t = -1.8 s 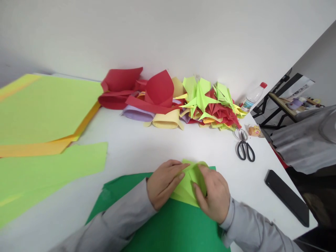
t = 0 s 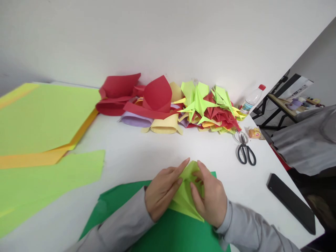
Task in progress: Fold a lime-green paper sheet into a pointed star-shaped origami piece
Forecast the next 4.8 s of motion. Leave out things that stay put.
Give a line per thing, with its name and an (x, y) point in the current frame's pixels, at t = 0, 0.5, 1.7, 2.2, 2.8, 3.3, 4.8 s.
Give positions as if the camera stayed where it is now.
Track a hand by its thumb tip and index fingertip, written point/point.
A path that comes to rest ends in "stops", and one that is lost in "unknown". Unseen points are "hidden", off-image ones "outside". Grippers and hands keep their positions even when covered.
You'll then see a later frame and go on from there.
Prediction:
lime-green folded origami paper: (187, 189) (187, 188) (189, 179) (189, 176) (192, 171) (191, 175) (194, 169)
left hand: (179, 178)/(188, 158) (180, 179)/(188, 161) (194, 159)/(197, 159) (193, 154)/(195, 154) (176, 188)/(183, 169) (170, 189)/(180, 171) (182, 186)/(186, 165)
right hand: (195, 185)/(197, 161) (193, 187)/(191, 169) (172, 212)/(178, 187) (170, 210)/(178, 178) (179, 192)/(184, 168) (175, 199)/(184, 176) (179, 175)/(191, 181)

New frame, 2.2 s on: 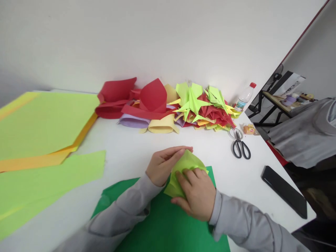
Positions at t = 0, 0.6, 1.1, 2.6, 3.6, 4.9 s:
lime-green folded origami paper: (185, 170) (188, 166) (188, 170) (190, 164) (195, 187) (200, 192)
left hand: (187, 148)/(190, 150) (173, 181)/(180, 165) (168, 183)/(176, 166) (179, 180)/(182, 160) (184, 193)/(188, 171) (191, 206)/(192, 186)
right hand: (169, 202)/(176, 173) (176, 186)/(181, 164) (173, 192)/(181, 171) (175, 169)/(188, 175) (190, 182)/(188, 177) (207, 188)/(192, 175)

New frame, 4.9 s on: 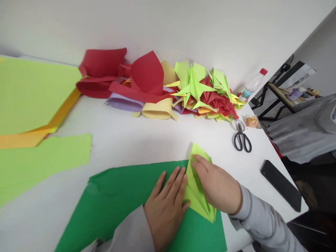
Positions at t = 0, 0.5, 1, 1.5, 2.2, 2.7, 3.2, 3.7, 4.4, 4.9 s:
left hand: (188, 197)/(189, 177) (188, 201)/(185, 180) (178, 198)/(185, 178) (180, 200)/(189, 182) (188, 200)/(193, 187) (187, 199)/(196, 181) (189, 196)/(195, 184) (187, 175)/(188, 164) (202, 157)/(202, 159) (202, 151)/(203, 152)
right hand: (206, 180)/(191, 166) (209, 192)/(191, 161) (195, 197)/(186, 163) (205, 196)/(197, 162) (208, 192)/(201, 159) (212, 175)/(216, 149) (207, 188)/(199, 186) (194, 201)/(193, 192) (191, 203)/(192, 194) (191, 203)/(191, 192)

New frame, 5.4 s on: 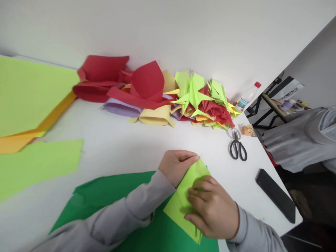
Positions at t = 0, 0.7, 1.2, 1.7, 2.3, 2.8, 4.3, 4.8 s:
left hand: (200, 156)/(200, 159) (201, 160)/(200, 162) (203, 159)/(200, 162) (199, 159)/(200, 159) (199, 157)/(198, 161) (202, 157)/(199, 159) (183, 178)/(178, 182) (189, 170)/(186, 174)
right hand: (184, 218)/(185, 204) (184, 217)/(187, 206) (184, 217)/(185, 204) (185, 216)/(186, 206) (185, 215)/(185, 204) (184, 217)/(186, 205) (184, 208)/(185, 192) (184, 209)/(184, 193)

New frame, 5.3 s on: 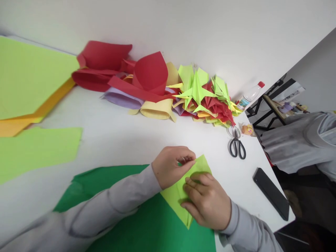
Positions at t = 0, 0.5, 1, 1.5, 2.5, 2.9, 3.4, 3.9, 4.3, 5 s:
lime-green folded origami paper: (187, 189) (184, 191) (183, 192) (189, 184) stops
left hand: (193, 160)/(194, 165) (196, 157)/(194, 165) (196, 153)/(193, 162) (181, 171)/(175, 174) (177, 171)/(176, 174) (185, 170)/(176, 173) (192, 162)/(182, 170) (205, 154)/(205, 160) (205, 153)/(204, 157) (202, 154)/(199, 160)
right hand: (181, 204)/(181, 188) (178, 207)/(178, 192) (178, 209)/(176, 195) (185, 198)/(183, 183) (182, 199)/(183, 183) (182, 199)/(185, 181) (178, 201)/(185, 183) (181, 198)/(186, 186) (181, 195)/(186, 188) (178, 197)/(187, 188)

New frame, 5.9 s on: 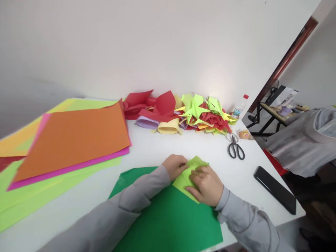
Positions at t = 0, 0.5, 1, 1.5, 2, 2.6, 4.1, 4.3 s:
left hand: (188, 166)/(183, 170) (197, 151)/(196, 154) (194, 156)/(191, 154) (186, 167)/(182, 170) (195, 154)/(191, 157) (197, 147)/(196, 150) (181, 166)/(178, 170) (181, 165)/(179, 171)

